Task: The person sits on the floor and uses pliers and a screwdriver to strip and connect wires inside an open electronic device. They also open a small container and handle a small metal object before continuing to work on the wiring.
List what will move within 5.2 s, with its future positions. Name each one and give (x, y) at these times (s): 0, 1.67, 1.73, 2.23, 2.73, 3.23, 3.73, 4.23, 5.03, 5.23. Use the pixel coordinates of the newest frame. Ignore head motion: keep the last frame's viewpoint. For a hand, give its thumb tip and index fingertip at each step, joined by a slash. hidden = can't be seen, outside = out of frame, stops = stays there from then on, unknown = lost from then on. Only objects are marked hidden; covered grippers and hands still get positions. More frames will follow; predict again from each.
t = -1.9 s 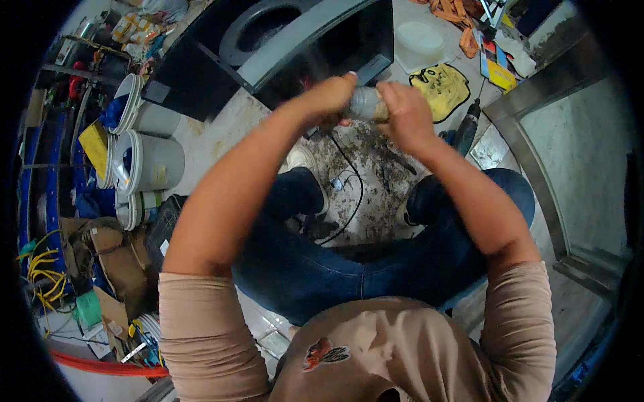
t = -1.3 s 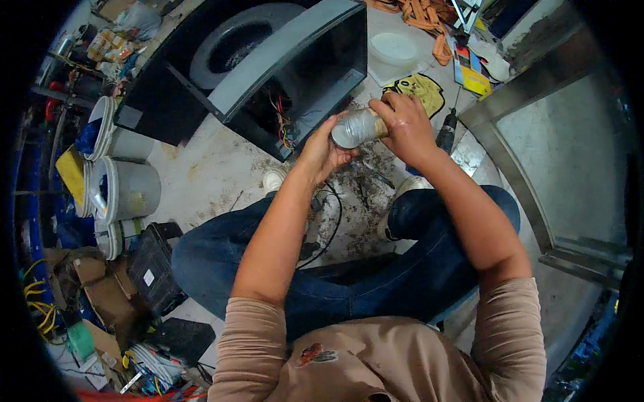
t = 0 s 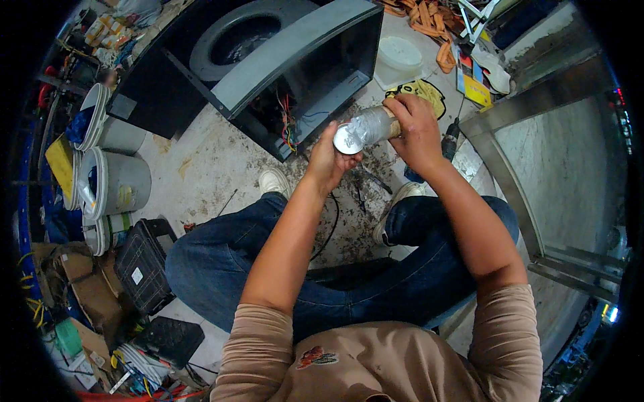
clear plastic jar: (374, 125) (443, 72) (444, 72) (386, 109) (127, 240) (142, 290) hidden hidden hidden hidden
round silver jar lid: (348, 139) (333, 167) (333, 167) (334, 159) stops
left hand: (332, 122)/(355, 126) (326, 158)/(322, 165) (329, 160)/(322, 166) (438, 119)/(412, 56) (120, 256)/(98, 248) (142, 269)/(135, 274) (123, 244)/(114, 242) (286, 157)/(293, 148) (309, 98)/(305, 90) (307, 101)/(304, 97)
right hand: (397, 136)/(387, 105) (421, 117)/(436, 74) (420, 115)/(435, 79) (414, 120)/(424, 86) (329, 152)/(326, 83) (397, 152)/(399, 129) (342, 147)/(343, 137) (340, 140)/(343, 131) (316, 91)/(316, 91) (332, 106)/(330, 103)

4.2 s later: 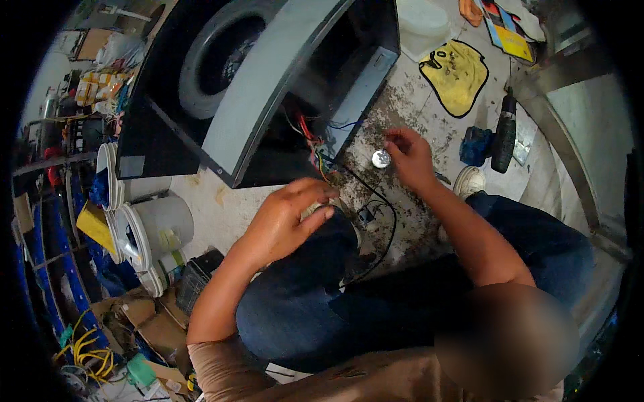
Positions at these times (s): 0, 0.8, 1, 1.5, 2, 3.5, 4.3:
thin appliance wire: hidden (331, 101) (329, 107) (331, 111) (333, 110) (339, 109) (345, 104)
small white crimp cap: hidden hidden hidden hidden hidden (351, 109) (357, 97)
left hand: (323, 206)/(329, 191) (332, 109)/(324, 100) (330, 114)/(325, 109) (328, 120)/(324, 114) (331, 119)/(327, 113) (335, 114)/(334, 107) (339, 116)/(342, 108)
right hand: (384, 146)/(385, 133) (338, 98)/(338, 97) (364, 107)/(360, 102) (383, 164)/(385, 160) (389, 162)/(390, 160) (352, 112)/(349, 107) (360, 100)/(356, 92)

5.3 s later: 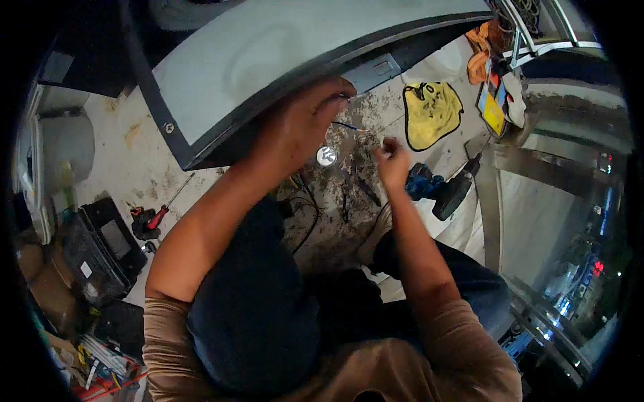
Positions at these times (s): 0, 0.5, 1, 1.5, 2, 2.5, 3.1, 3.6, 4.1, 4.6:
wire stripper pliers: (357, 193) (359, 186) (391, 122) (366, 111) (363, 111) (364, 110) (359, 109) (399, 131) (366, 170) (368, 169)
thin appliance wire: (343, 97) (343, 97) (349, 104) (349, 109) hidden hidden hidden hidden (328, 98) (328, 98)
left hand: (339, 105)/(345, 97) (336, 105)/(340, 95) (339, 109)/(346, 99) (338, 112)/(348, 100) (339, 112)/(346, 100) (336, 112)/(339, 92) (333, 113)/(337, 96) (308, 154)/(323, 125) (243, 234)/(249, 216) (235, 211)/(244, 194)
right hand: (368, 149)/(388, 132) (354, 198)/(374, 180) (391, 158)/(372, 127) (354, 135)/(350, 125) (342, 130)/(341, 117) (339, 130)/(340, 115) (332, 134)/(333, 115) (382, 138)/(395, 135) (356, 184)/(379, 180) (358, 183)/(387, 173)

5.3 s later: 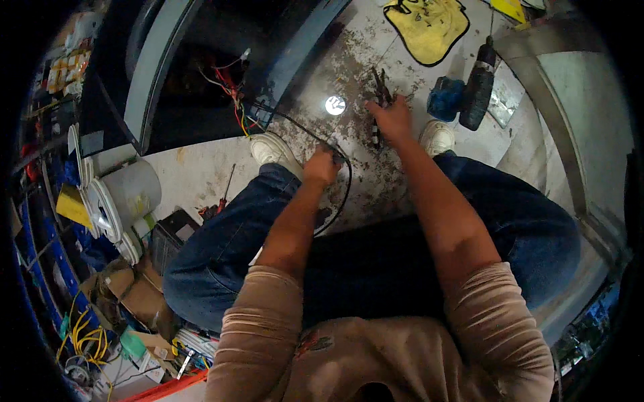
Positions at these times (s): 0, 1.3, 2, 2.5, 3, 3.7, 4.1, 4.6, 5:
wire stripper pliers: (381, 98) (363, 184) (407, 189) (360, 236) (356, 237) (351, 256) (354, 254) (352, 250) (340, 278)
black capacitor with leads: (332, 157) (318, 231) (335, 229) (256, 218) (291, 233) (295, 247) (300, 254) (290, 261) (292, 312)
left hand: (335, 163)/(330, 152) (299, 248)/(285, 236) (327, 241)/(323, 236) (277, 226)/(272, 210) (311, 249)/(305, 234) (305, 244)/(299, 234) (306, 246)/(299, 236) (299, 247)/(289, 245) (316, 300)/(310, 301)
right hand: (367, 105)/(391, 99) (343, 228)/(319, 186) (367, 237)/(362, 197) (351, 283)/(336, 232) (341, 284)/(340, 236) (340, 294)/(326, 260) (344, 292)/(341, 270) (342, 298)/(333, 248) (340, 329)/(323, 264)

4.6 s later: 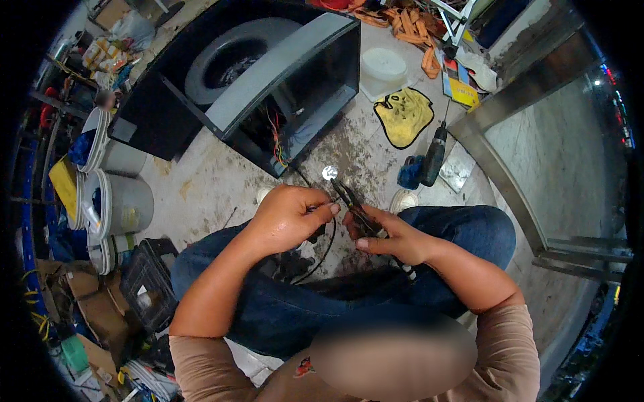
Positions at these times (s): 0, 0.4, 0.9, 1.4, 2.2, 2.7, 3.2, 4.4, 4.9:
wire stripper pliers: (361, 216) (357, 225) (360, 224) (366, 215) (361, 217) (361, 218) (360, 221) (360, 215) (368, 200)
black capacitor with leads: (317, 230) (317, 261) (315, 256) (303, 230) hidden hidden hidden hidden (324, 202)
left hand: (332, 208)/(320, 216) (344, 233)/(333, 249) (340, 226)/(332, 244) (323, 202)/(318, 220) (326, 199)/(324, 190) (327, 200)/(326, 192) (330, 199)/(326, 192) (341, 208)/(324, 208) (348, 217)/(335, 203)
right hand: (356, 246)/(345, 224) (360, 255)/(341, 228) (353, 256)/(346, 231) (364, 238)/(348, 226) (357, 252)/(346, 232) (355, 256)/(347, 232) (349, 252)/(353, 232) (351, 239)/(366, 219) (352, 230)/(357, 198)

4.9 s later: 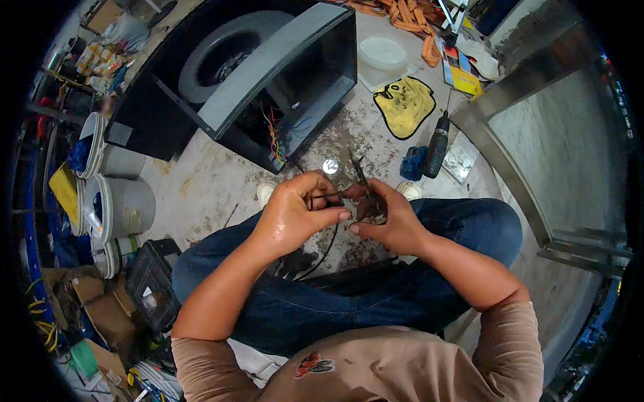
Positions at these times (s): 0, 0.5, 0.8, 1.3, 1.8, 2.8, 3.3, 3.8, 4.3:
wire stripper pliers: (368, 196) (372, 187) (375, 186) (382, 186) (364, 209) (362, 215) (360, 211) (377, 167) (360, 193)
black capacitor with leads: (322, 201) (343, 226) (344, 223) (315, 178) (334, 198) (336, 200) (333, 210) (331, 218) (322, 211)
left hand: (348, 216)/(333, 202) (332, 190)/(323, 159) (327, 185)/(326, 171) (320, 181)/(325, 178) (326, 192)/(326, 189) (327, 192)/(326, 189) (336, 202)/(324, 203) (342, 222)/(328, 218) (337, 231)/(332, 228)
right hand: (353, 228)/(358, 194) (354, 220)/(358, 194) (355, 219)/(361, 197) (366, 211)/(359, 191) (359, 246)/(346, 226) (348, 247)/(355, 220) (355, 239)/(363, 217) (366, 188)/(379, 174) (356, 208)/(375, 193)

